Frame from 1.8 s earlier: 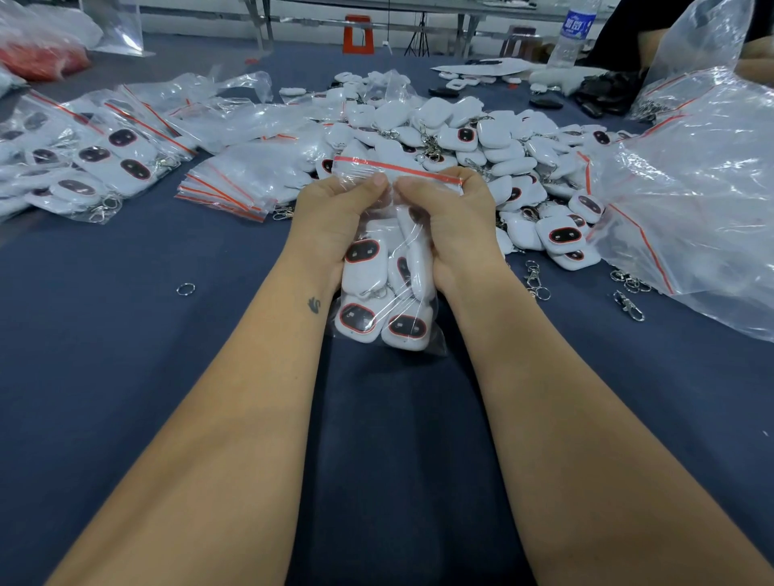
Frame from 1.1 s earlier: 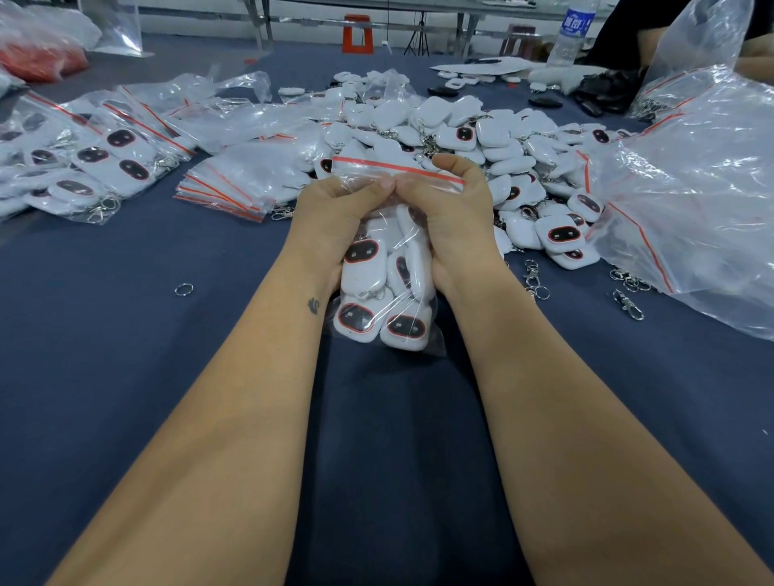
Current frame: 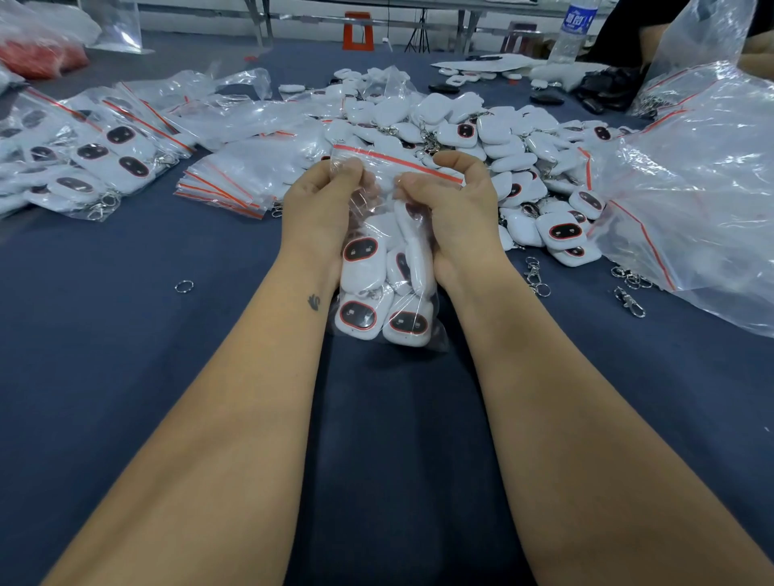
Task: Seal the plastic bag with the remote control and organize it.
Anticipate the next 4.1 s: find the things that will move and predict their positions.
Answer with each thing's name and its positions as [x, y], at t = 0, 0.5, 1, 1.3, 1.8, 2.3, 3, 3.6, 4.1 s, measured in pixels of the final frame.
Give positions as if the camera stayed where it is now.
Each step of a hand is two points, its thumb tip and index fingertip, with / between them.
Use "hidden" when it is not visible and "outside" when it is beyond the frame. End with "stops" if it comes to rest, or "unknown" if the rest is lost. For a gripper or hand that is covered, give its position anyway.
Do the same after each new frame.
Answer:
clear zip bag full of white remotes: [389, 254] [387, 254] [385, 255] [384, 253] [381, 254] [383, 246] [326, 234] [11, 205] [56, 205]
clear zip bag with red strip: [248, 170] [248, 170] [248, 170] [248, 170] [248, 170] [248, 170] [248, 170] [248, 170] [263, 158]
left hand: [362, 173]/[367, 183] [379, 174]/[382, 182] [344, 169]/[361, 181] [344, 170]/[345, 174] [369, 174]/[352, 150] [328, 151]/[340, 134] [299, 185]/[315, 198] [80, 94]/outside [239, 193]/[261, 177]
right hand: [393, 188]/[428, 164] [390, 182]/[419, 156] [402, 195]/[405, 187] [410, 189]/[406, 184] [414, 176]/[405, 182] [432, 156]/[400, 172] [330, 179]/[339, 198] [205, 173]/[204, 149] [263, 176]/[267, 196]

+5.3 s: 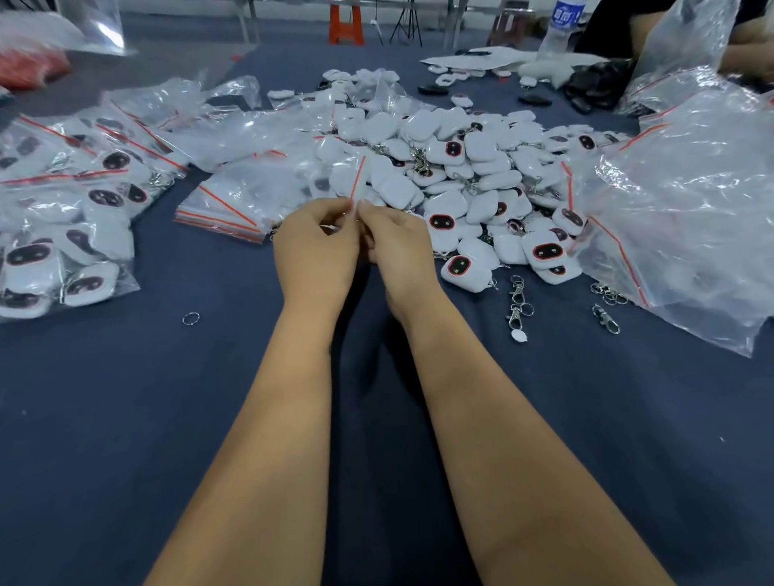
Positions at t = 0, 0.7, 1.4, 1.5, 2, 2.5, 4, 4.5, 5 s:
clear zip bag with red strip: [324, 187] [338, 192] [316, 196] [325, 198] [275, 191] [312, 203] [287, 215] stops
white keychain remote: hidden hidden [350, 223] [350, 223] [350, 223] [353, 231] [357, 213] [365, 211] [367, 214]
left hand: [352, 215]/[360, 204] [321, 198]/[322, 193] [288, 203]/[284, 190] [300, 200]/[294, 187] [248, 214]/[239, 200] [306, 240]/[301, 215] [350, 222]/[365, 205] [354, 210]/[370, 213] [356, 218]/[370, 219]
right hand: [360, 212]/[340, 226] [380, 218]/[363, 220] [370, 213]/[360, 208] [377, 209]/[369, 210] [364, 193]/[357, 189] [359, 243]/[360, 217] [356, 232]/[361, 206] [362, 219]/[368, 202] [372, 218]/[361, 206]

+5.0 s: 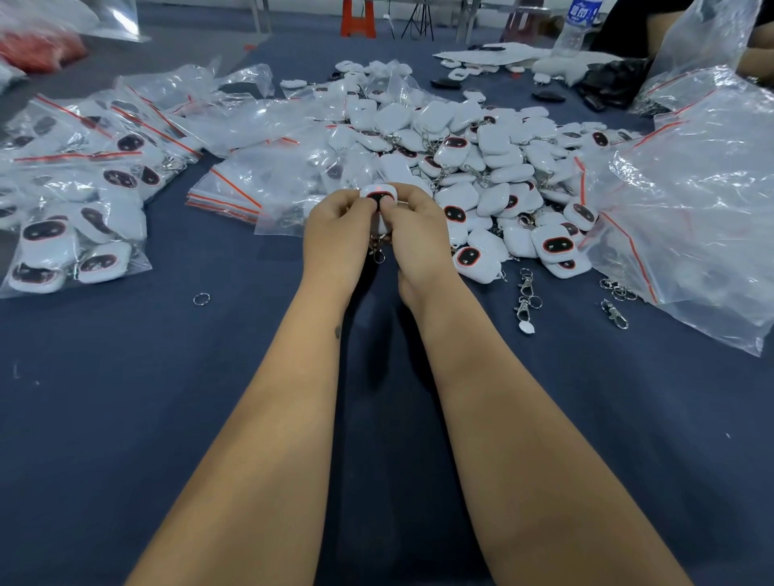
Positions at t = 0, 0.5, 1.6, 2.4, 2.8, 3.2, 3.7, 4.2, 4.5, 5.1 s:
clear zip bag with red strip: [302, 197] [305, 195] [303, 200] [315, 203] [276, 210] [296, 224] [274, 219] [284, 216] stops
white keychain remote: [379, 202] [379, 202] [379, 188] [346, 217] [319, 221] [292, 224] [272, 226] [280, 224] stops
white keychain remote: hidden hidden hidden hidden [403, 220] [412, 191] [384, 202] [397, 209] [407, 185] [380, 203]
left hand: [368, 205]/[382, 207] [369, 197]/[381, 200] [359, 211]/[376, 183] [317, 185]/[325, 173] [305, 187]/[301, 157] [354, 241]/[384, 233] [339, 215]/[344, 185] [357, 219]/[358, 186] [368, 225]/[358, 190] [351, 211]/[369, 214]
right hand: [383, 206]/[372, 194] [377, 212]/[372, 201] [387, 189]/[401, 186] [388, 201]/[383, 190] [411, 240]/[409, 201] [419, 201]/[415, 165] [387, 209]/[394, 184] [388, 214]/[400, 191] [391, 198]/[405, 184] [377, 220]/[377, 185]

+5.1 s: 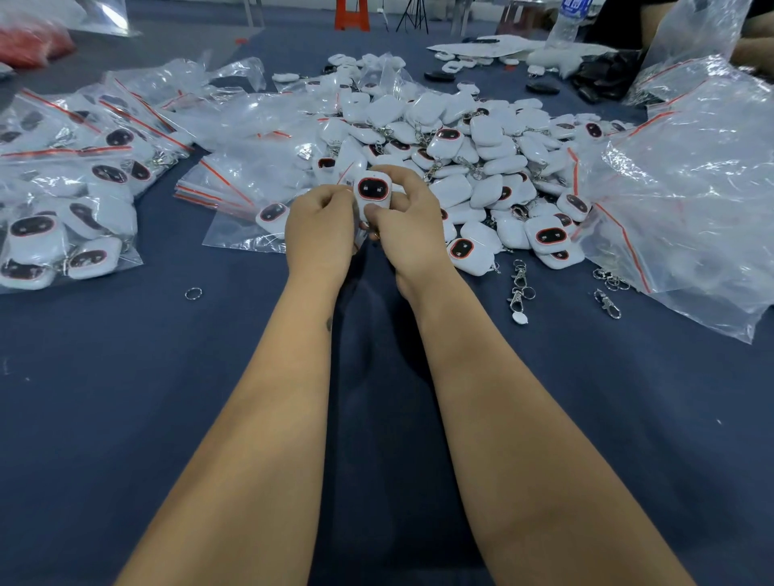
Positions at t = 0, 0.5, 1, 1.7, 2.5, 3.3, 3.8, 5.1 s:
white keychain remote: [373, 196] [370, 197] [370, 200] [369, 200] [406, 167] [366, 195] [344, 211] hidden
white keychain remote: [447, 221] [447, 221] [447, 221] [447, 221] [447, 221] [447, 221] hidden [368, 199]
left hand: [344, 204]/[362, 206] [363, 205]/[375, 213] [363, 200]/[375, 202] [362, 196]/[369, 199] [363, 229]/[367, 189] [341, 195]/[355, 155] [324, 200]/[330, 169] [364, 182]/[378, 205]
right hand: [370, 213]/[369, 177] [373, 209]/[363, 182] [374, 201]/[363, 185] [369, 206]/[361, 192] [412, 171]/[419, 166] [360, 202]/[345, 196] [408, 227]/[419, 177] [385, 205]/[371, 191]

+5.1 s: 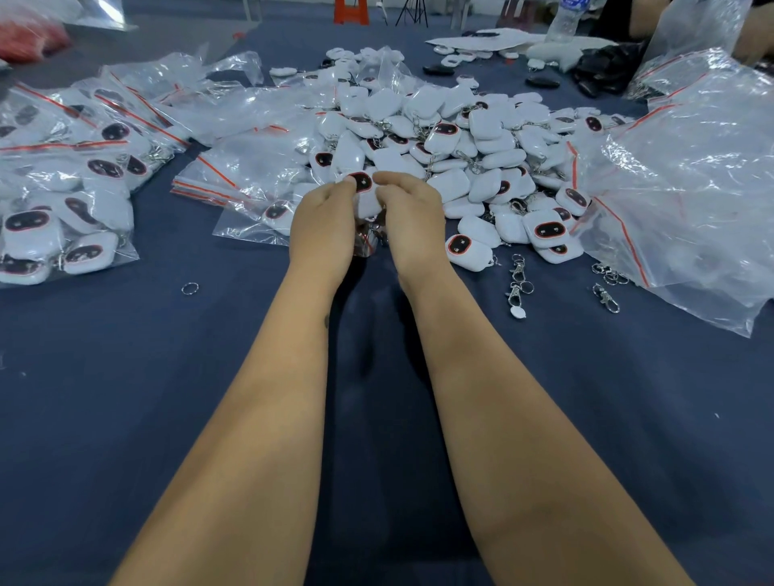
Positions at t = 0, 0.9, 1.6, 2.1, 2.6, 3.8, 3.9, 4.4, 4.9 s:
white keychain remote: [365, 193] [367, 188] [367, 194] [369, 193] [372, 194] [397, 170] [379, 177] [331, 219] hidden
left hand: [361, 176]/[375, 199] [361, 188]/[361, 205] [361, 192]/[362, 210] [365, 197]/[369, 191] [369, 196]/[367, 206] [351, 198]/[350, 172] [345, 196]/[344, 169] [266, 157]/[299, 149] [374, 197]/[385, 183]
right hand: [383, 199]/[368, 185] [365, 199]/[370, 182] [365, 205]/[368, 188] [377, 200]/[366, 188] [375, 196]/[369, 191] [400, 186]/[410, 174] [387, 189]/[402, 178] [372, 206]/[376, 215] [395, 218]/[401, 176]

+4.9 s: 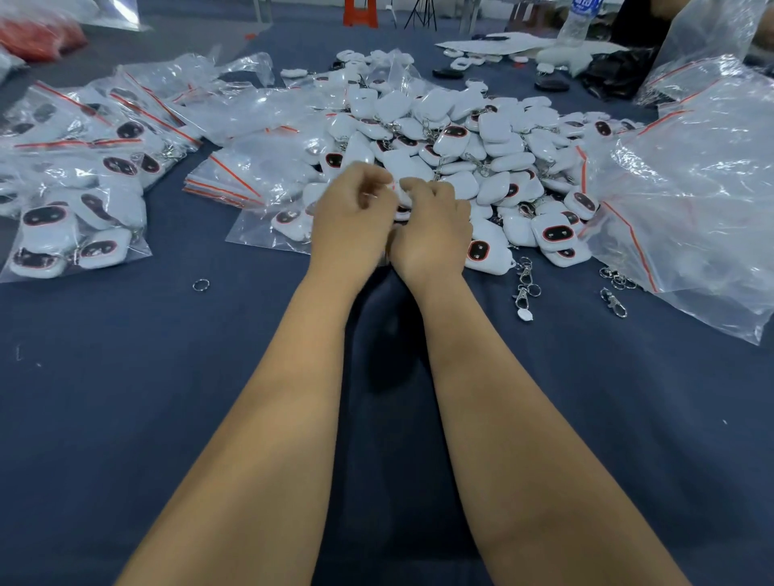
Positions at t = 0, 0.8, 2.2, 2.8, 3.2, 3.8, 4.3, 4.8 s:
clear zip bag with red strip: [302, 217] [268, 219] [280, 219] [281, 219] [281, 219] [279, 220] [286, 217] [289, 214]
white keychain remote: [290, 222] [253, 227] [268, 227] [268, 228] [268, 227] [264, 227] [269, 228] [274, 227]
white keychain remote: [317, 197] [280, 210] [294, 209] [293, 209] [294, 209] [290, 210] hidden hidden
white keychain remote: [403, 205] [396, 188] [384, 196] [383, 197] [385, 197] [413, 176] [386, 178] hidden
left hand: [383, 197]/[395, 184] [339, 225]/[365, 196] [372, 195]/[381, 193] [375, 193]/[378, 204] [377, 193]/[382, 200] [349, 221]/[349, 191] [348, 189]/[338, 162] [358, 184]/[356, 160]
right hand: [403, 219]/[410, 177] [392, 206]/[396, 179] [385, 200]/[373, 185] [391, 204]/[373, 191] [391, 202]/[375, 191] [421, 183]/[426, 167] [389, 184]/[400, 178] [368, 201]/[359, 196]

